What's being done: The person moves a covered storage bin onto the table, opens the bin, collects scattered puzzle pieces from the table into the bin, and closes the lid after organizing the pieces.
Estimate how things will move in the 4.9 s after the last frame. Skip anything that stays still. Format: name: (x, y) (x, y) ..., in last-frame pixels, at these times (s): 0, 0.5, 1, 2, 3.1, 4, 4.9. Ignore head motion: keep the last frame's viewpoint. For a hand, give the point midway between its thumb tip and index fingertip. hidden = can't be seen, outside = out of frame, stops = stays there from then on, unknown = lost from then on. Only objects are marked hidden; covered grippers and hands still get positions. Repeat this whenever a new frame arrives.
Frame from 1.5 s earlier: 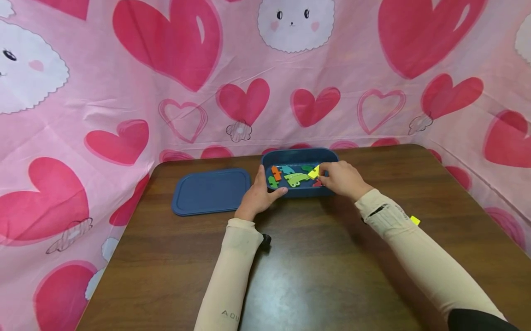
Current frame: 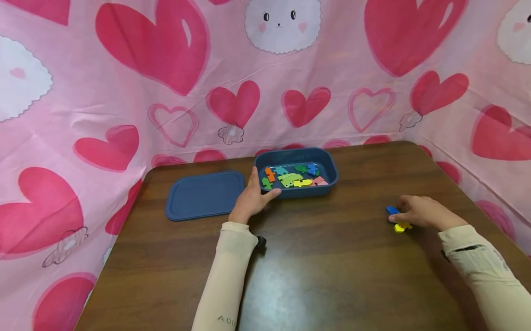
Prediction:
blue puzzle piece: (392, 212) (363, 211) (359, 210) (340, 185) (301, 160) (293, 157) (289, 156)
right hand: (396, 216) (369, 208) (369, 213) (351, 188) (311, 163) (302, 160) (297, 161)

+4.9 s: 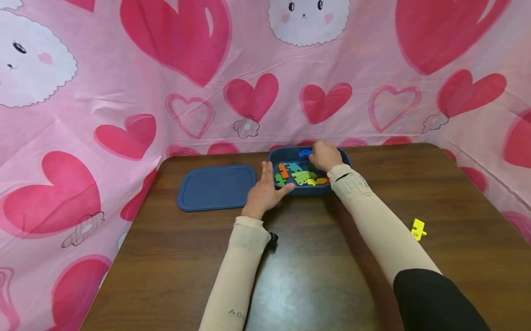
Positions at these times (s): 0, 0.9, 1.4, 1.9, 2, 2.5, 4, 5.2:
blue puzzle piece: (305, 154) (304, 167) stops
short yellow puzzle piece: (418, 230) (418, 230) (418, 230) (418, 230) (422, 231) (390, 223) (304, 170) (302, 180)
right hand: (313, 158) (356, 160) (418, 213) (433, 243) (429, 242) (392, 228) (305, 170) (299, 175)

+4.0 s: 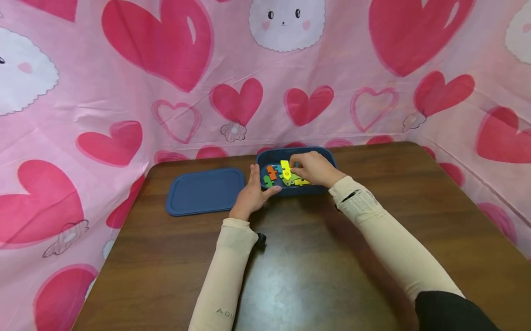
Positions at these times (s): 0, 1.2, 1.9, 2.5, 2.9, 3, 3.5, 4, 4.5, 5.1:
short yellow puzzle piece: (286, 170) (287, 180) (289, 180) (290, 181) (290, 181) (290, 181) (290, 181) (290, 181) hidden hidden
blue storage bin lid: (206, 191) (206, 191) (206, 191) (206, 191) (206, 191) (207, 191) (205, 188) (209, 171) (246, 158) (292, 161)
left hand: (267, 174) (267, 175) (262, 176) (210, 200) (184, 201) (186, 201) (178, 200) (180, 199) (216, 181) (265, 181)
right hand: (290, 171) (285, 176) (277, 185) (240, 213) (229, 205) (228, 205) (227, 196) (234, 184) (274, 173) (320, 177)

